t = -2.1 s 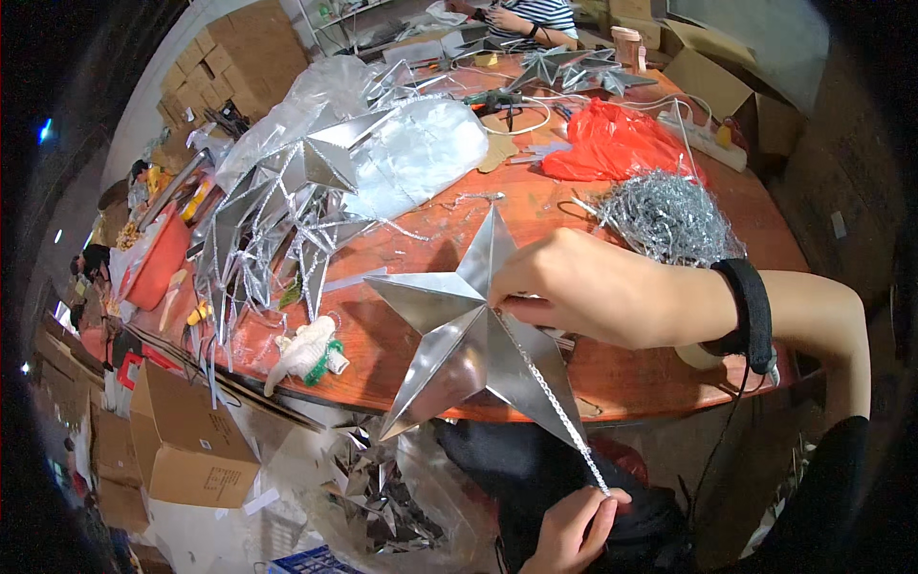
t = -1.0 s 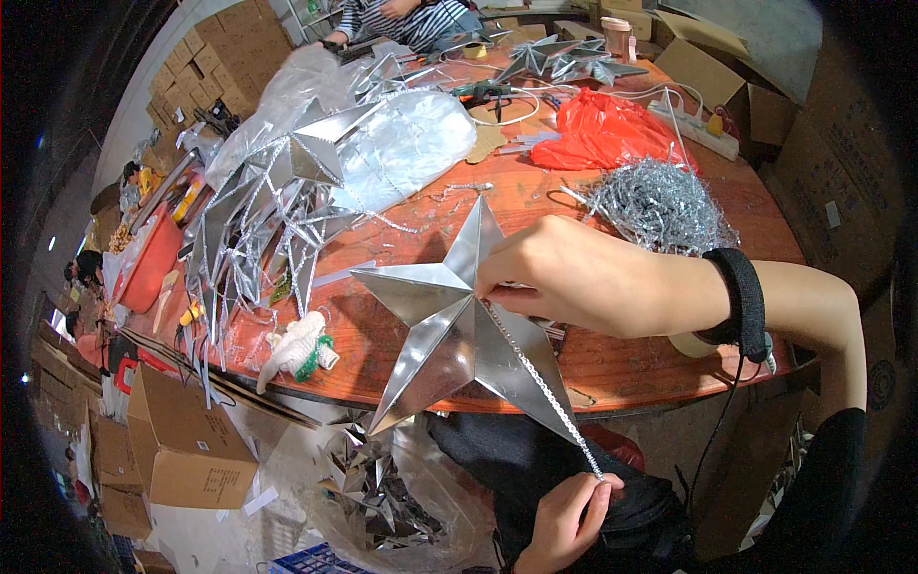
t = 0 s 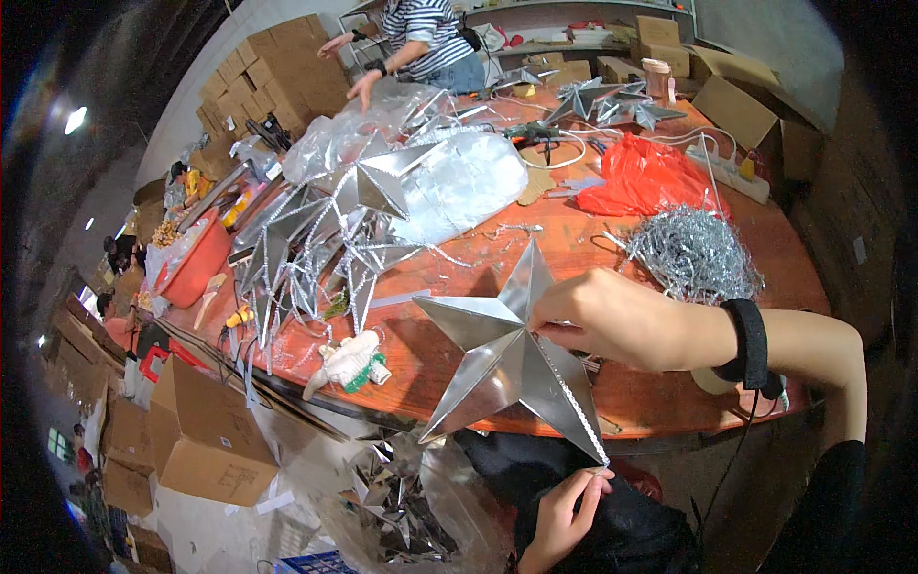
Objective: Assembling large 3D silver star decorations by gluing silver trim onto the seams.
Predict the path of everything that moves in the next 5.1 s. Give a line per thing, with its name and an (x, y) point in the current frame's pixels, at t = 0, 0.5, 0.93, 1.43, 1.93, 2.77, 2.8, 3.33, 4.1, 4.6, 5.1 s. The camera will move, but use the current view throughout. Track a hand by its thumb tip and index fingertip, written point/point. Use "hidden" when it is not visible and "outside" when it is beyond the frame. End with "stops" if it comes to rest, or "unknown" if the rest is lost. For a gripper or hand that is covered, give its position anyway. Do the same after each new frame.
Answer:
large silver 3D star: (525, 327) (525, 327) (525, 327) (526, 338) (517, 337) (526, 351) (526, 351) (543, 341) (562, 369) (557, 387) (555, 386)
silver trim strip: (572, 399) (554, 408) (480, 396) stops
dark green hot glue gun: hidden hidden (738, 342) (738, 342) (738, 342) (738, 342) (735, 340) (770, 356) (682, 387) (664, 399) (668, 402)
left hand: (596, 478)/(606, 477) (561, 485)/(564, 482) (363, 516)/(362, 511) (614, 454)/(531, 451) (593, 428)/(527, 434) (451, 512)/(420, 492) (469, 520)/(439, 495) (567, 461)/(585, 447) (566, 476)/(556, 457) (559, 485)/(552, 472) (546, 486)/(539, 472)
right hand: (550, 337)/(541, 325) (618, 377)/(612, 335) (763, 485)/(760, 493) (652, 538)/(664, 525) (644, 538)/(647, 528) (758, 371)/(768, 344) (756, 369)/(766, 344) (764, 407)/(756, 384) (660, 432)/(664, 406) (647, 430)/(650, 408) (645, 436)/(657, 393)

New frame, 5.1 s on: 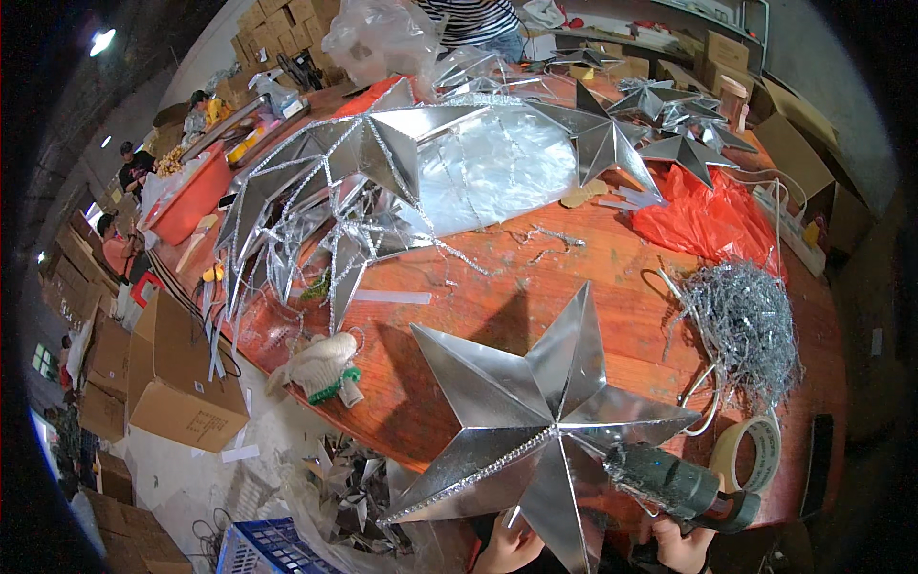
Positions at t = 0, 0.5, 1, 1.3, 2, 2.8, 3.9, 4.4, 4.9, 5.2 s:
large silver 3D star: (555, 426) (554, 412) (549, 411) (550, 412) (542, 411) (547, 408) (454, 400) (477, 397) (521, 405) (516, 403)
dark green hot glue gun: (674, 485) (696, 535) (687, 533) (686, 537) outside outside (765, 456) stops
left hand: (517, 523)/(513, 506) (543, 522)/(543, 513) (543, 518)/(544, 510) (541, 517)/(543, 511) (542, 515)/(541, 503) (540, 516)/(541, 503) (464, 491)/(486, 468) (492, 493)/(492, 464) (516, 496)/(513, 468) (515, 494)/(512, 465)
right hand: (640, 518)/(668, 477) (678, 562)/(700, 523) (676, 554)/(725, 498) (679, 563)/(732, 499) outside/(718, 551) outside/(698, 562) (808, 482)/(817, 473) (826, 436)/(833, 423) (770, 357)/(776, 340) (811, 320)/(807, 309)

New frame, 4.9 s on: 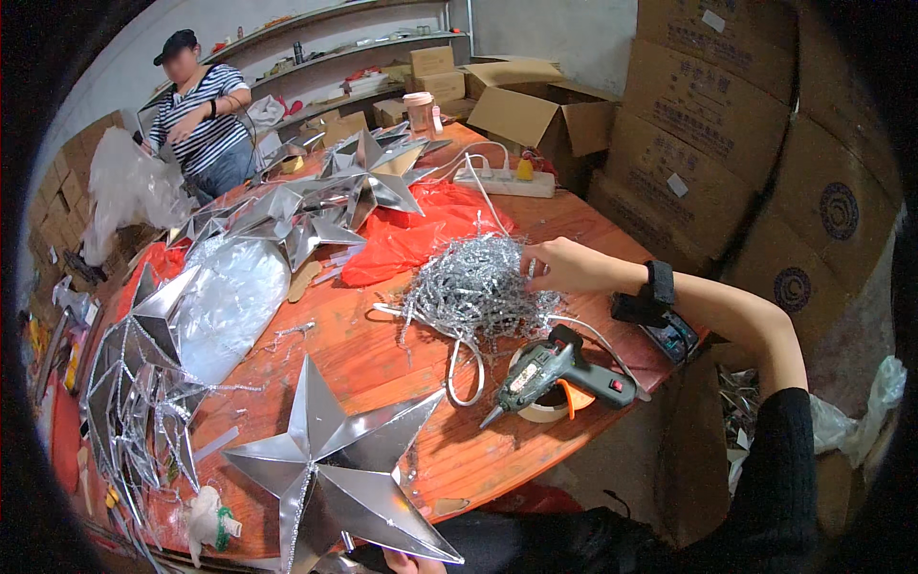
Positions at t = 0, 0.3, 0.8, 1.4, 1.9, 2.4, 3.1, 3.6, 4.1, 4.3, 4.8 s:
silver trim strip: hidden (521, 240) (542, 147) (706, 243) (603, 505) (599, 539) (590, 530) (557, 553) (586, 545) (580, 541) (568, 528)
left hand: (413, 531)/(391, 513) (412, 530)/(389, 512) (395, 536)/(386, 518) (406, 544)/(384, 526) outside/(552, 559) (570, 565)/(565, 570) outside outside (626, 558)/(582, 508) (587, 544)/(564, 513) (563, 536)/(552, 532)
right hand: (525, 291)/(526, 274) (535, 238)/(528, 233) (552, 75)/(540, 72) (760, 249)/(725, 216) (645, 526)/(627, 516) (634, 523)/(608, 521) (661, 479)/(625, 488) (658, 472)/(648, 472) (647, 528)/(604, 555) (617, 532)/(596, 529) (597, 538)/(572, 526)

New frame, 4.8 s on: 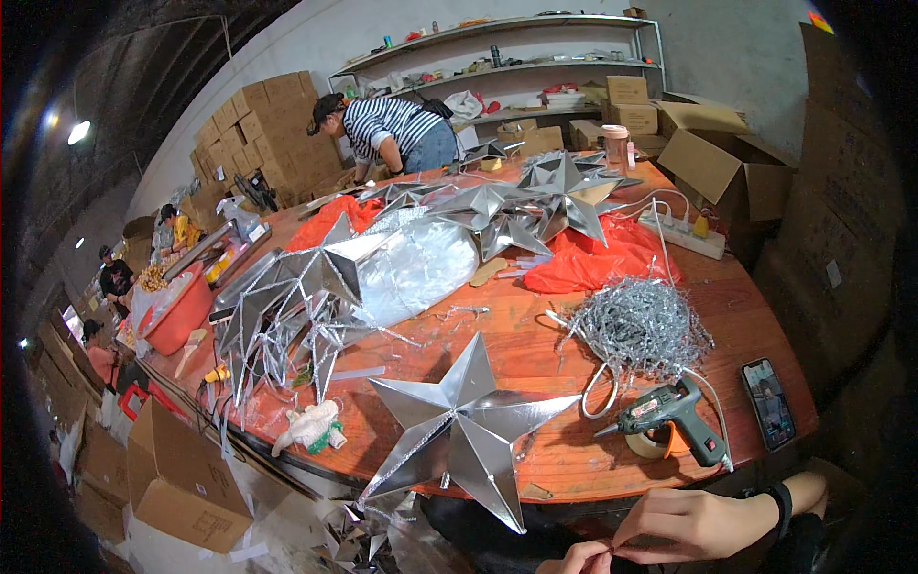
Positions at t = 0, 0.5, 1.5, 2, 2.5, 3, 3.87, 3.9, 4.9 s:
silver trim strip: (612, 548) (612, 548) (591, 558) (584, 566) (577, 573) (499, 494) (512, 485) stops
left hand: (603, 558)/(598, 549) (606, 561)/(603, 548) (586, 564)/(577, 555) outside/(552, 567) outside/(570, 571) outside/(548, 552) outside/(565, 542) outside/(565, 542) (574, 570)/(572, 537)
right hand: (629, 562)/(618, 543) (625, 561)/(615, 543) (608, 571)/(603, 551) (599, 572)/(596, 554) outside/(584, 562) (482, 428)/(482, 415) (479, 412)/(482, 401) (478, 412)/(481, 401) (472, 409)/(480, 401)

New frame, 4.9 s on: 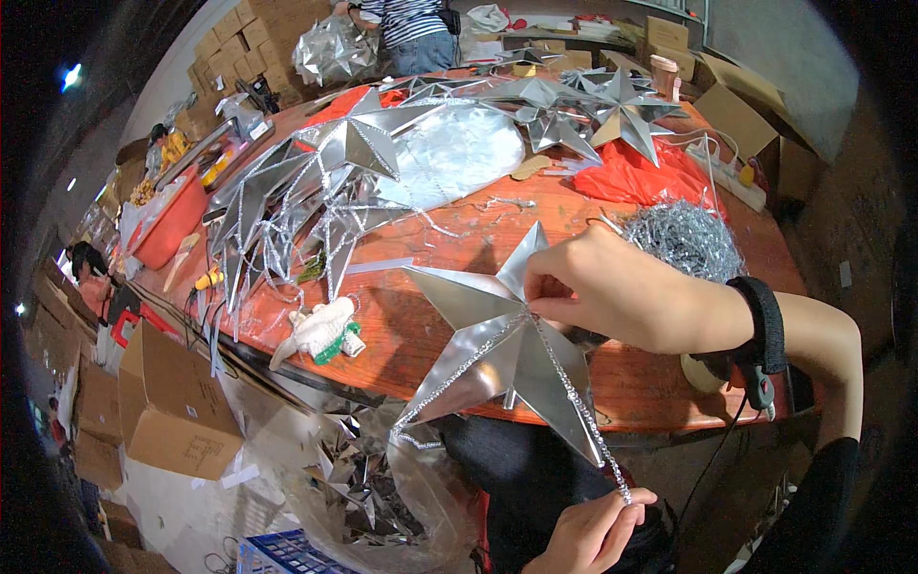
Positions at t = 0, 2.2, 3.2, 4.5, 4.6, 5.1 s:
silver trim strip: (581, 406) (563, 399) (474, 371) stops
dark green hot glue gun: (721, 364) (721, 364) (721, 364) (721, 364) (727, 345) (774, 368)
left hand: (628, 513)/(638, 474) (588, 499)/(601, 494) (584, 485)/(497, 447) (505, 425)/(465, 402) (490, 428)/(444, 394) (444, 416)/(411, 374)

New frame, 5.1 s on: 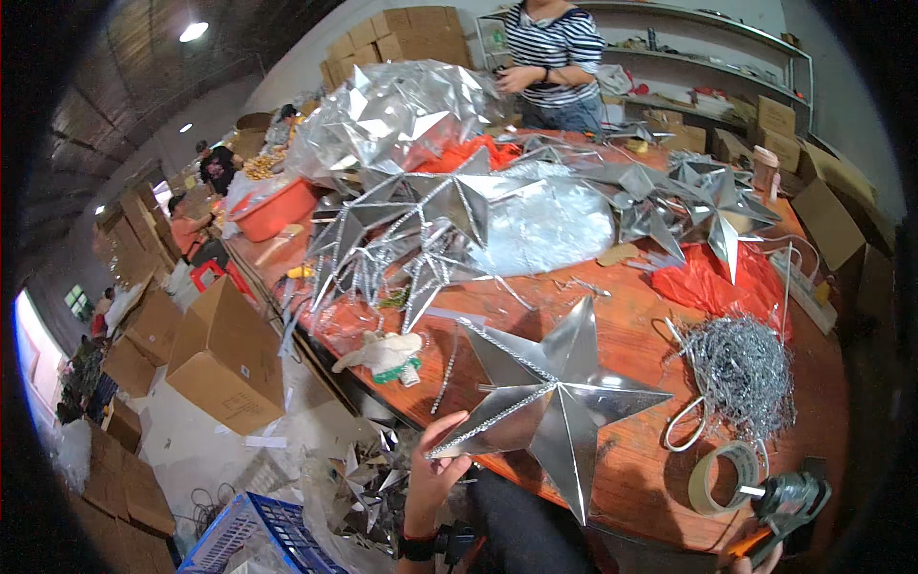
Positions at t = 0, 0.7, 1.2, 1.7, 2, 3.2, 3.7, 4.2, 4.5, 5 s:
dark green hot glue gun: (782, 509) (677, 482) (673, 478) (672, 466) (694, 470) (714, 515) (682, 507) (663, 500) stops
left hand: (471, 459)/(458, 415) (458, 488)/(444, 439) (473, 489)/(457, 439) (470, 493)/(457, 438) (409, 476)/(395, 452) unknown
right hand: (724, 563)/(759, 524) (629, 524)/(645, 499) (644, 520)/(669, 489) (644, 512)/(663, 484) (662, 506)/(666, 498) (667, 550)/(694, 513) (659, 539)/(685, 513) (642, 537)/(662, 515) (646, 535)/(667, 512) (648, 545)/(673, 516)

